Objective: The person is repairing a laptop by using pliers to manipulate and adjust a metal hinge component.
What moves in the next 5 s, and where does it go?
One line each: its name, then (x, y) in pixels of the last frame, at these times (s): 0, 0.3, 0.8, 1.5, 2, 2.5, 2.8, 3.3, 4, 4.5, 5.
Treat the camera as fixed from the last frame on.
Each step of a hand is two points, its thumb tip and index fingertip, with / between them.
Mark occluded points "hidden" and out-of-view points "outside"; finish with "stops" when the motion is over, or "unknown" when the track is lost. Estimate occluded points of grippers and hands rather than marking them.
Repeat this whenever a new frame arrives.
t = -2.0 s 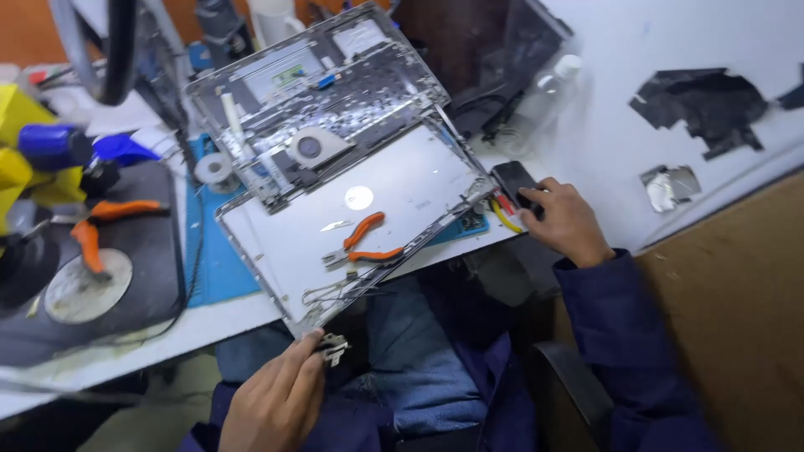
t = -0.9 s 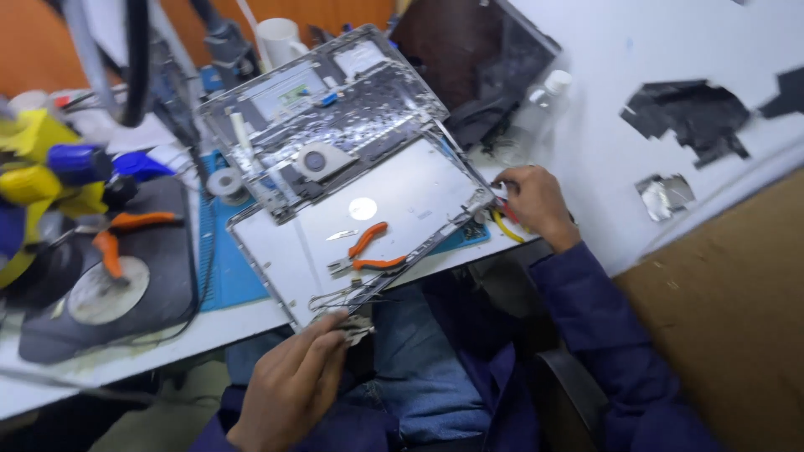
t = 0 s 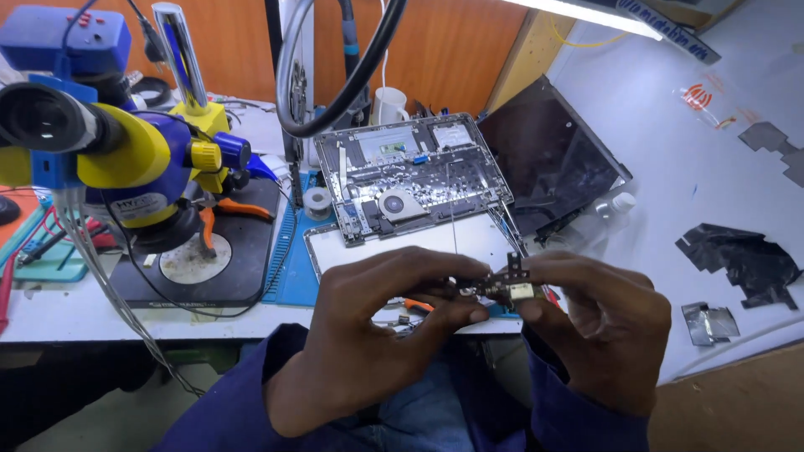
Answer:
metal laptop hinge with long thin arm: (505, 286) (497, 279) (477, 295) (439, 385) (419, 388) (421, 393) (421, 393) (414, 369) (371, 374) (351, 367) (380, 353)
left hand: (485, 308)/(482, 273) (472, 297)/(482, 266) (460, 315)/(477, 286) (426, 389)/(435, 361) (415, 411)/(417, 363) (418, 400)/(423, 368) (412, 400)/(420, 369) (398, 386)/(404, 355) (355, 398)/(354, 364) (326, 390)/(326, 364) (368, 365)/(361, 349)
right hand: (524, 306)/(526, 277) (511, 292)/(506, 270) (499, 312)/(484, 305) (436, 410)/(434, 398) (420, 399)/(421, 358) (432, 390)/(421, 368) (432, 392)/(422, 366) (421, 387)/(429, 318) (493, 391)/(490, 393) (475, 393)/(483, 397) (398, 447)/(367, 431)

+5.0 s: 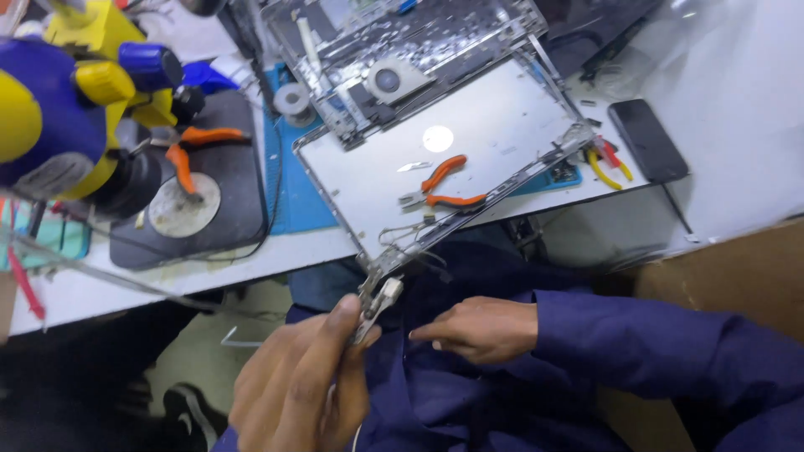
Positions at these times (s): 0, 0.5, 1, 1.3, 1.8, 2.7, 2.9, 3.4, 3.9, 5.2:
metal laptop hinge with long thin arm: (376, 299) (374, 274) (358, 283) (371, 278) (384, 276) (379, 265) (389, 273) (382, 278) (434, 316) (447, 348)
left hand: (366, 313)/(347, 303) (356, 299)/(355, 275) (346, 304)/(343, 302) (361, 301)/(353, 290) (371, 301)/(373, 286) (373, 283)/(372, 272) (377, 294)/(379, 271) (379, 293)/(374, 261) (421, 332)/(411, 296) (433, 353)/(437, 329)
right hand: (442, 347)/(409, 336) (309, 308)/(313, 304) (393, 282)/(385, 266) (433, 267)/(414, 246) (461, 296)/(448, 292) (465, 309)/(465, 313) (462, 313)/(466, 316) (455, 395)/(438, 380) (455, 315)/(427, 302) (461, 344)/(470, 354)

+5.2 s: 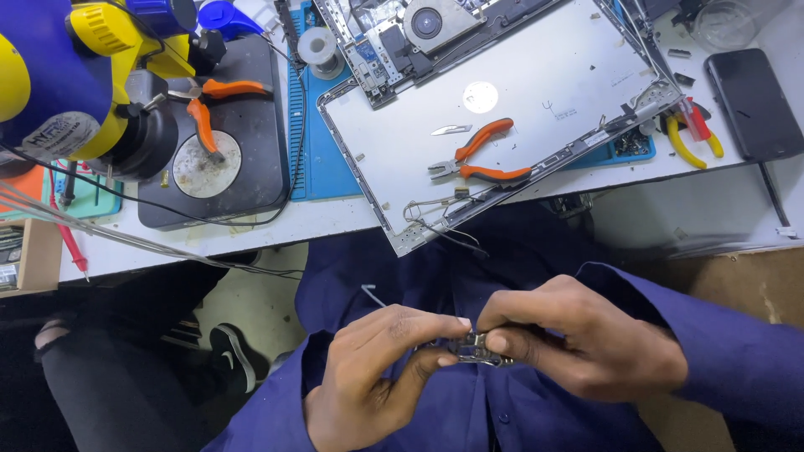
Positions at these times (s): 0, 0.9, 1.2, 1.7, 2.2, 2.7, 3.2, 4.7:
metal laptop hinge with long thin arm: (472, 348) (484, 400) (486, 381) (481, 376) (482, 349) (486, 346) (480, 361) (397, 234)
orange-handled combination pliers: (474, 159) (474, 159) (474, 159) (474, 159) (474, 159) (474, 159) (474, 159) (505, 186)
left hand: (455, 355)/(462, 326) (470, 419)/(481, 425) (493, 407)/(469, 408) (479, 401)/(460, 402) (496, 379)/(460, 360) (463, 354)/(456, 333) (480, 374)/(450, 368) (391, 243)/(390, 239)
right hand: (489, 344)/(498, 352) (518, 416)/(514, 390) (513, 402)/(510, 381) (499, 379)/(523, 383) (516, 356)/(509, 343) (509, 325)/(505, 346) (485, 389)/(530, 361) (508, 182)/(485, 189)

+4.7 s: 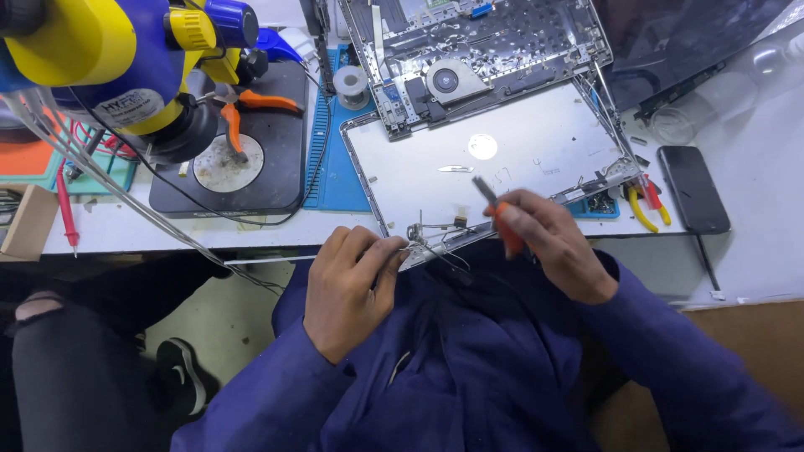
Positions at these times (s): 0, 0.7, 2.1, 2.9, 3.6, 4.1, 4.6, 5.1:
metal laptop hinge with long thin arm: (410, 241) (442, 264) (494, 339) (446, 276) (460, 296) (467, 300) stops
orange-handled combination pliers: (501, 216) (483, 318) (511, 293) (523, 302) (514, 318) (505, 319) stops
left hand: (402, 248)/(402, 245) (422, 276)/(438, 269) (478, 340)/(484, 305) (433, 286)/(441, 258) (446, 301)/(453, 278) (453, 307)/(457, 284) (453, 307)/(454, 287) (456, 321)/(454, 295)
right hand: (508, 209)/(484, 216) (473, 321)/(458, 349) (485, 323)/(482, 309) (516, 313)/(514, 292) (515, 334)/(513, 305) (507, 333)/(504, 309) stops

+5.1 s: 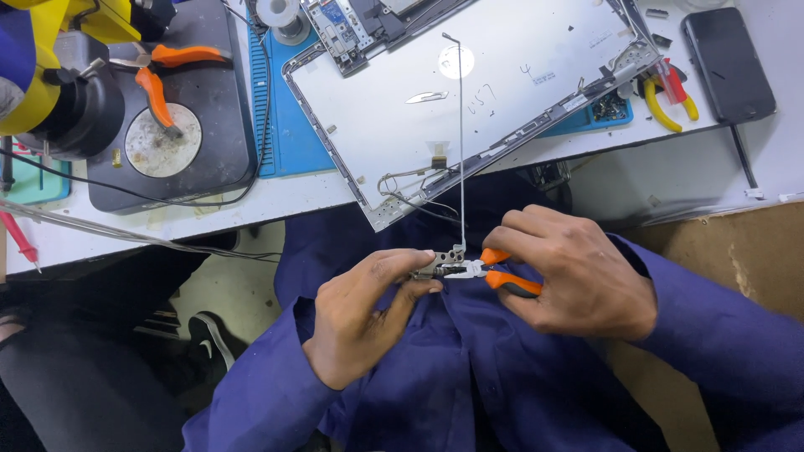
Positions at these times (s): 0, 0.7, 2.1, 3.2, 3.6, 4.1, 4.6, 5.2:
metal laptop hinge with long thin arm: (443, 264) (426, 251) (427, 174) (400, 129) stops
orange-handled combination pliers: (492, 270) (499, 264) (483, 189) (456, 138) (458, 140) (460, 137) (461, 142) (457, 148)
left hand: (437, 284)/(428, 258) (409, 265)/(416, 248) (403, 185)/(390, 146) (382, 140)/(374, 124) (384, 139)/(382, 129) (388, 139)/(384, 129) (389, 136)/(389, 127) (377, 130)/(390, 125)
right hand: (499, 282)/(496, 263) (500, 275)/(497, 251) (492, 191)/(490, 175) (459, 145)/(458, 115) (457, 149)/(459, 116) (463, 133)/(466, 112) (464, 145)/(465, 118) (467, 149)/(466, 128)

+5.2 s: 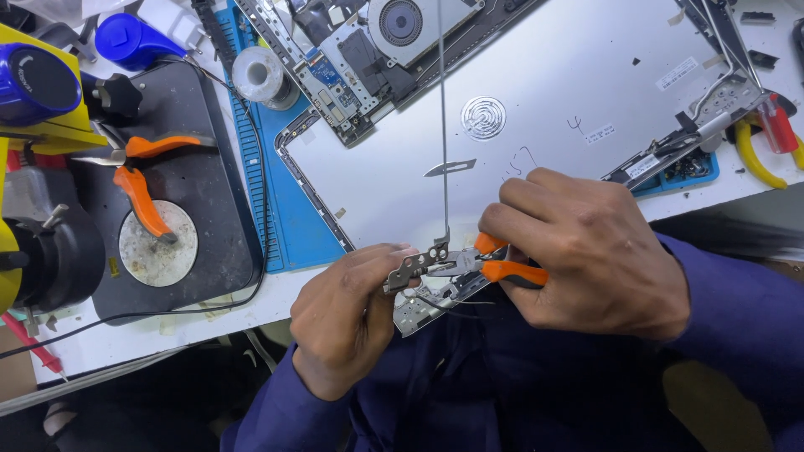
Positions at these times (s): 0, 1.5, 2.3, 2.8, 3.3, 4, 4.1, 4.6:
orange-handled combination pliers: (490, 261) (482, 266) (482, 270) (480, 267) (477, 267) (471, 266) stops
left hand: (391, 265)/(406, 259) (392, 270)/(410, 271) (401, 274)/(410, 268) (393, 273)/(396, 268) (390, 266)/(395, 271) (376, 274)/(390, 272) (380, 272)/(390, 267) (392, 269)/(391, 266)
right hand: (502, 257)/(501, 241) (498, 261)/(491, 244) (496, 268)/(491, 253) (497, 270)/(486, 250) (497, 270)/(488, 250) (493, 266)/(483, 246) stops

